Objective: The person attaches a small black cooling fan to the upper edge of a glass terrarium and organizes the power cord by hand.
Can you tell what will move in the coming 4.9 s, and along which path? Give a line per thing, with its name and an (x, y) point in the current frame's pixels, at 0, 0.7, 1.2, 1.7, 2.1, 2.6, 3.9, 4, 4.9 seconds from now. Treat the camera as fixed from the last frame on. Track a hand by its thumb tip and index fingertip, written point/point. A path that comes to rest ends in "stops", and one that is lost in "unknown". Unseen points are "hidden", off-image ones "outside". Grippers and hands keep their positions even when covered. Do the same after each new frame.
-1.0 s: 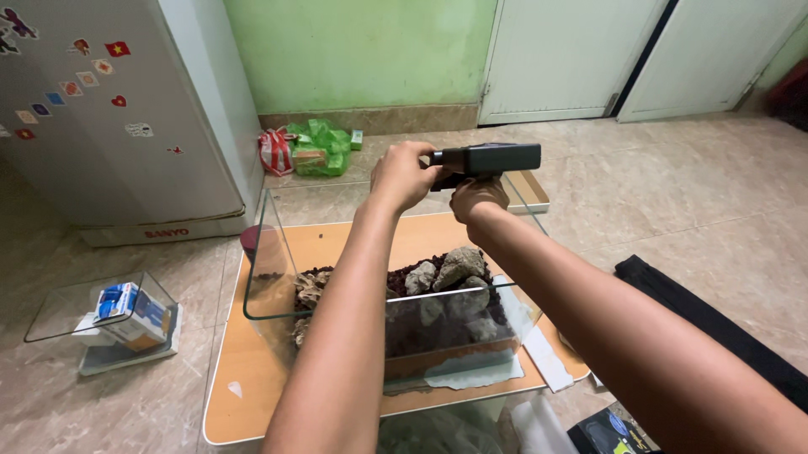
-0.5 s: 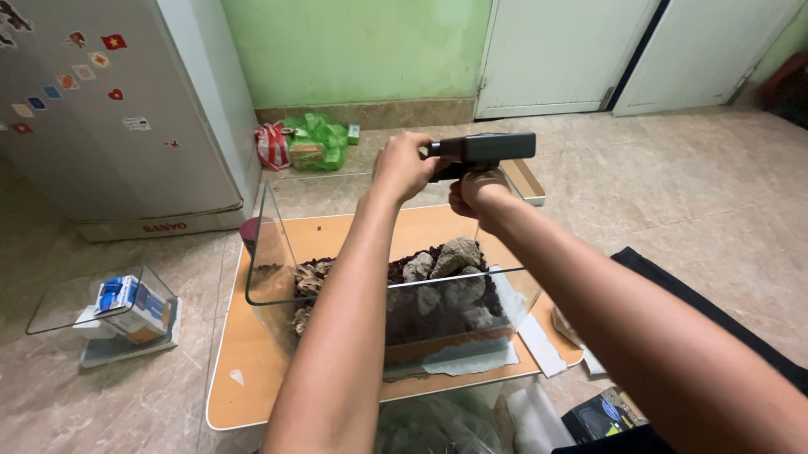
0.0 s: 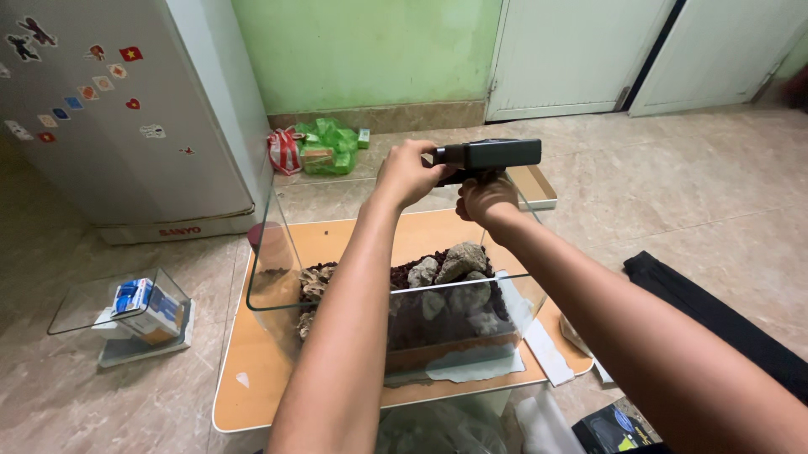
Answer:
small black cooling fan: (490, 156) (485, 147) (494, 154) (497, 154) (521, 122) (563, 129) (550, 126) (558, 124) (496, 157)
left hand: (444, 169)/(447, 154) (442, 168)/(447, 156) (445, 168)/(448, 156) (446, 164)/(449, 149) (476, 138)/(459, 131) (536, 142)/(486, 147) (492, 162)/(475, 170) (488, 159)/(475, 158) (450, 170)/(447, 157)
right hand: (474, 182)/(462, 191) (472, 177)/(479, 181) (469, 189)/(480, 191) (474, 174)/(484, 186) (487, 151)/(486, 169) (501, 166)/(488, 171) (504, 176)/(496, 182) (508, 172)/(499, 174) (507, 169)/(511, 164)

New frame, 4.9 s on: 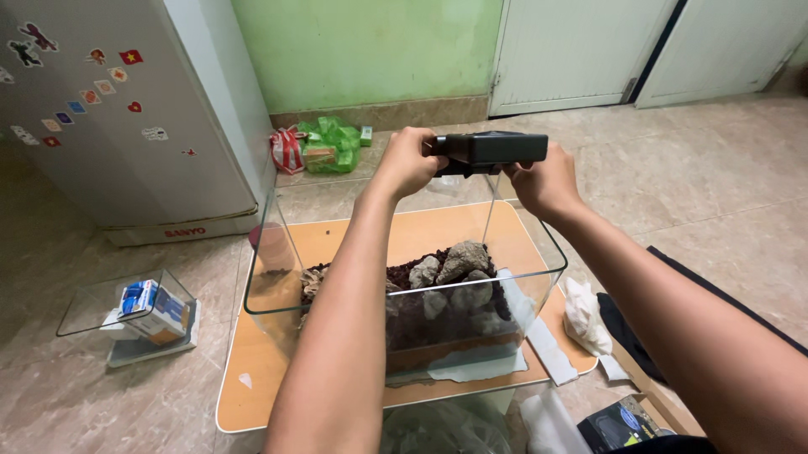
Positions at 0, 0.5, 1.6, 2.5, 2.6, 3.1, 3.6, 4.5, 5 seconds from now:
left hand: (446, 164)/(443, 151) (445, 172)/(446, 157) (448, 168)/(448, 161) (447, 177)/(446, 160) (447, 178)/(446, 160) (448, 160)/(446, 152) (448, 165)/(445, 157) (462, 175)/(455, 128) (456, 183)/(445, 188)
right hand: (503, 162)/(508, 156) (505, 168)/(509, 162) (503, 156)/(509, 157) (505, 162)/(511, 161) (505, 161)/(512, 161) (502, 149)/(507, 154) (501, 158)/(508, 156) (528, 169)/(522, 163) (522, 194)/(529, 197)

